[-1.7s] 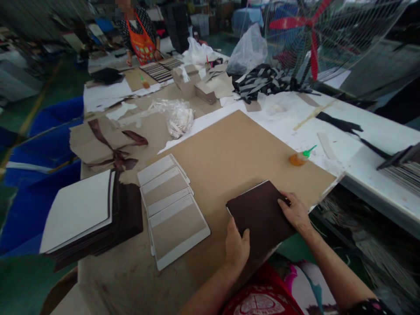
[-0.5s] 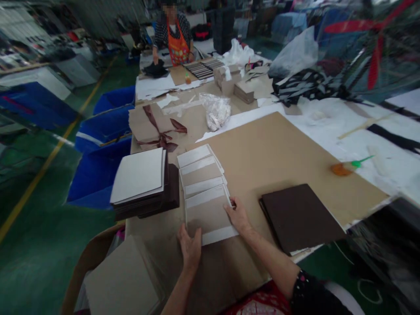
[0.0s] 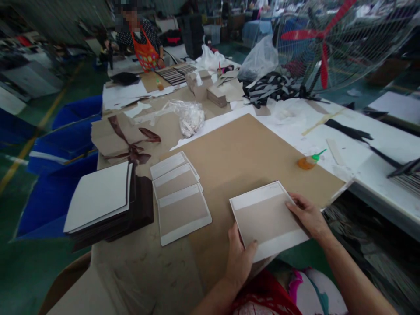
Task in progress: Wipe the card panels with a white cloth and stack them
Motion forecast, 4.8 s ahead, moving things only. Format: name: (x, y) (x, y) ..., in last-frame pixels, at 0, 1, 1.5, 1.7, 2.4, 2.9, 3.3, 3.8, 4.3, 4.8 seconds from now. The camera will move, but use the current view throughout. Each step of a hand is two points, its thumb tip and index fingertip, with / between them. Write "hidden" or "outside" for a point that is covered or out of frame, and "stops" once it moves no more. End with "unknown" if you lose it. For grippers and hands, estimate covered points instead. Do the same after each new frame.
brown-backed card panel: (183, 214) (174, 216) (145, 227) (153, 222) (272, 203) (247, 208) (247, 208) (247, 208) hidden hidden
brown-backed card panel: (176, 183) (176, 183) (176, 183) (176, 183) (176, 183) (176, 183) (172, 190) (243, 205) (247, 200) (247, 200)
brown-backed card panel: (169, 166) (169, 166) (169, 166) (169, 166) (169, 166) (169, 166) (169, 166) (169, 166) (169, 166) (170, 176)
right hand: (285, 202)/(284, 195) (195, 204)/(199, 203) (173, 218)/(175, 211) (203, 201)/(209, 194) (286, 195)/(286, 189) (203, 195)/(204, 189) (186, 185)/(189, 186) (269, 202)/(269, 195) (259, 203)/(259, 195) (188, 169)/(191, 166)

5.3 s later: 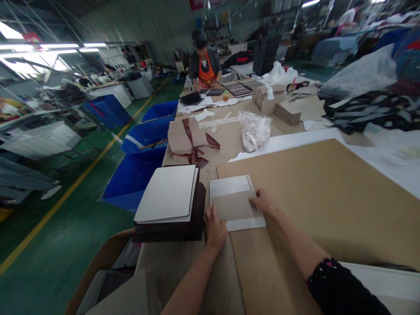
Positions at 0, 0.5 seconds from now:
brown-backed card panel: (236, 205) (256, 274)
left hand: (221, 221)/(214, 207) (232, 298)/(223, 274)
right hand: (251, 200)/(254, 197) (278, 266)/(276, 252)

